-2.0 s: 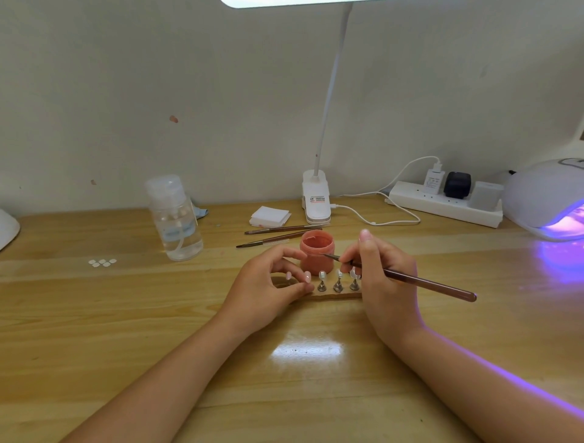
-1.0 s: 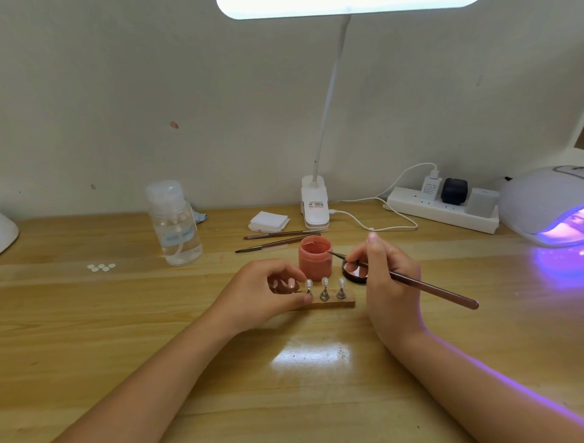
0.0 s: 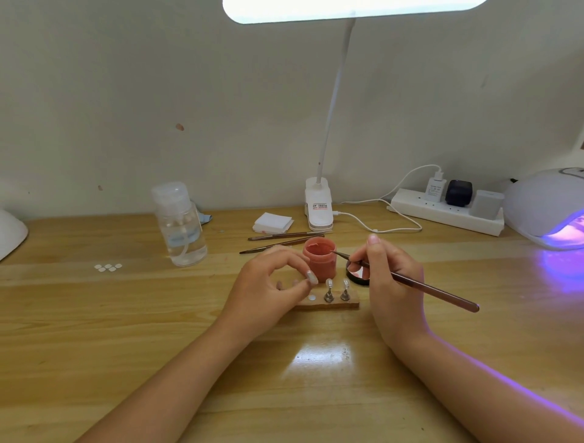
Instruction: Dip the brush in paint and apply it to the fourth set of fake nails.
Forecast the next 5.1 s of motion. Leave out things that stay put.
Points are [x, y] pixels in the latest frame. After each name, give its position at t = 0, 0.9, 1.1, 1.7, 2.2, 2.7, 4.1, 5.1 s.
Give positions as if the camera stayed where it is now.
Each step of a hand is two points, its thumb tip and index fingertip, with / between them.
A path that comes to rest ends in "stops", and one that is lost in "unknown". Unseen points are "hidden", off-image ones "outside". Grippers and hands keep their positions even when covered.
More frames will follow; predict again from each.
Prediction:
copper-handled nail brush: [406, 280] [338, 210] [333, 213] [341, 210] [370, 207] [396, 201] [383, 309] [376, 306]
fake nail on metal holder: [309, 279] [289, 262] [288, 262] [291, 262] stops
left hand: [315, 280]/[316, 279] [297, 267]/[299, 262] [298, 267]/[300, 262] [300, 266]/[301, 263] [300, 267]/[301, 264] [302, 267]/[302, 267] [299, 266]/[302, 263] [300, 268]/[306, 260]
right hand: [369, 236]/[350, 264] [304, 211]/[324, 227] [300, 218]/[321, 234] [309, 205]/[329, 226] [341, 195]/[352, 218] [367, 191]/[370, 213] [339, 259]/[322, 289] [337, 256]/[321, 281]

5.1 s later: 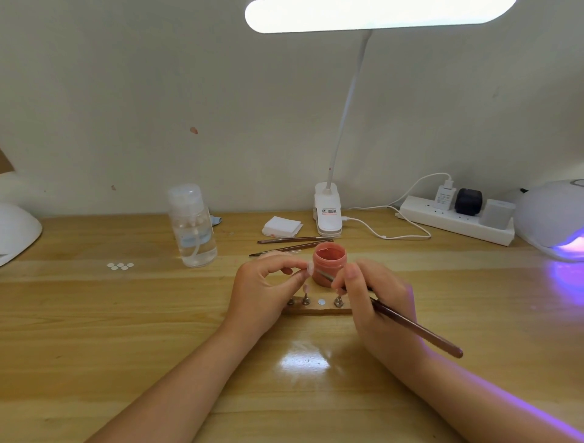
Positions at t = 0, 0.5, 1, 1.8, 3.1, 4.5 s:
copper-handled nail brush: [389, 312] [381, 308] [373, 311] [378, 310] [380, 315] [389, 311]
left hand: [312, 272]/[319, 265] [310, 271]/[315, 259] [308, 271]/[313, 260] [307, 270]/[312, 261] [305, 269]/[308, 266] [306, 268]/[306, 265]
right hand: [350, 261]/[334, 285] [343, 261]/[332, 282] [333, 265]/[324, 282] [340, 261]/[329, 278] [338, 266]/[324, 294] [351, 261]/[328, 289]

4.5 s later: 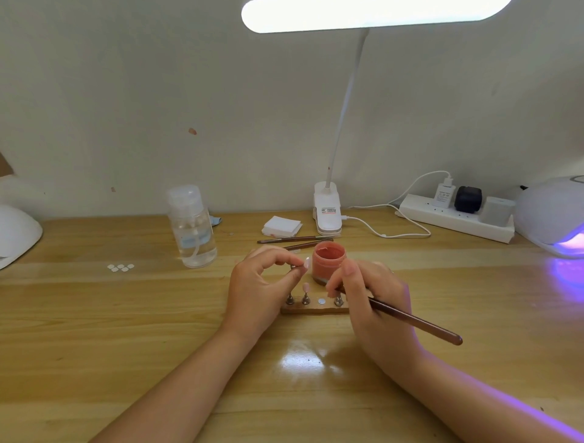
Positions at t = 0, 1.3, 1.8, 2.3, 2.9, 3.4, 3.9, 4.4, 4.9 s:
copper-handled nail brush: [389, 310] [378, 304] [376, 301] [381, 300] [396, 227] [350, 222] [377, 212] [393, 208] [390, 287]
left hand: [306, 267]/[305, 264] [308, 268]/[311, 253] [308, 268]/[314, 256] [311, 267]/[315, 262] [309, 265]/[311, 262] stops
right hand: [350, 260]/[327, 288] [342, 258]/[329, 279] [343, 255]/[330, 281] [348, 253]/[328, 280] [350, 206]/[361, 229] [313, 225]/[333, 238] [344, 203]/[360, 227] [364, 196]/[374, 221] [343, 240]/[331, 260]

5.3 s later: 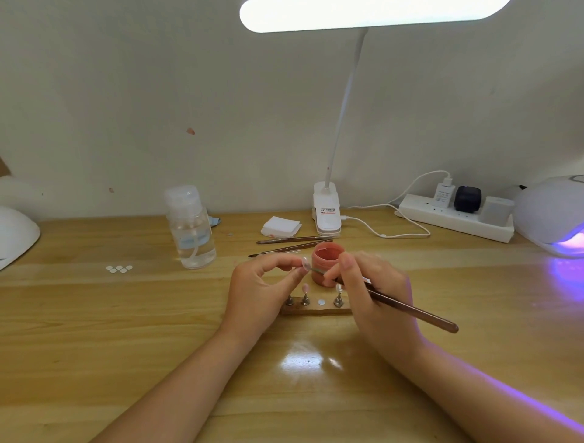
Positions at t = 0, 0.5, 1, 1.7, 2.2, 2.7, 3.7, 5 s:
copper-handled nail brush: [382, 298] [401, 301] [385, 297] [393, 303] [385, 298] [384, 290] [387, 304] [383, 308]
right hand: [346, 252]/[325, 278] [358, 253]/[333, 285] [351, 250]/[329, 273] [352, 255]/[333, 286] [351, 250]/[331, 278] [353, 247]/[329, 274] [348, 256]/[323, 287] [343, 258]/[321, 289]

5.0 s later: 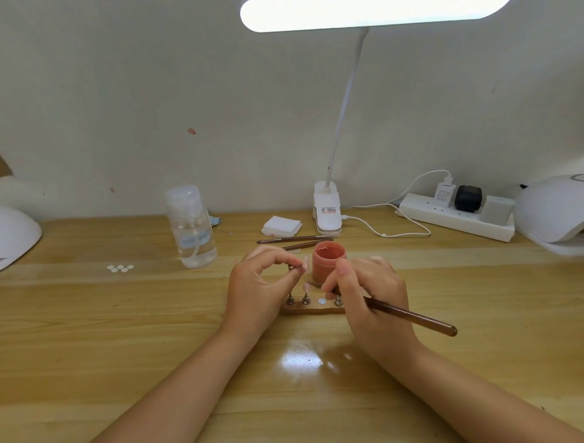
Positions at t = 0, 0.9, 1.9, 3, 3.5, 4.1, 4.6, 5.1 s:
copper-handled nail brush: [383, 307] [380, 303] [429, 273] [426, 272] stops
fake nail on metal holder: [302, 265] [302, 264] [323, 272] [328, 293] [314, 292] stops
left hand: [303, 268]/[305, 266] [305, 266]/[305, 264] [328, 278]/[328, 275] [334, 301]/[326, 268] [341, 309]/[330, 271] [334, 304]/[328, 277] [342, 298]/[333, 294] [339, 293]/[336, 297]
right hand: [344, 257]/[322, 287] [346, 254]/[321, 283] [408, 231]/[377, 252] [404, 232]/[375, 253] [404, 233]/[376, 254] [401, 232]/[374, 256] [397, 233]/[372, 256] [396, 233]/[370, 256]

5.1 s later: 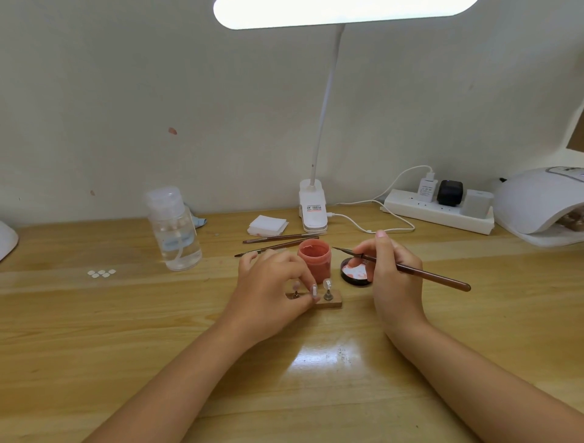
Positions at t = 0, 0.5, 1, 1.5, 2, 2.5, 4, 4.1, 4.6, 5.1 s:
copper-handled nail brush: [402, 268] [397, 265] [358, 209] [329, 217] [357, 203] [367, 203] [361, 294] [356, 295] [349, 298] [354, 296]
fake nail on metal holder: [314, 291] [276, 259] [282, 265] stops
left hand: [322, 291]/[319, 295] [291, 265]/[288, 259] [289, 270]/[296, 262] [289, 267]/[294, 260] [289, 267]/[294, 262] [288, 267]/[292, 262] [287, 268]/[292, 259] stops
right hand: [377, 229]/[352, 252] [357, 229]/[351, 244] [316, 201]/[342, 224] [300, 220]/[314, 230] [333, 200]/[343, 221] [347, 199]/[354, 218] [318, 250]/[307, 272] [315, 253]/[304, 275] [312, 256]/[304, 275] [318, 256]/[303, 276]

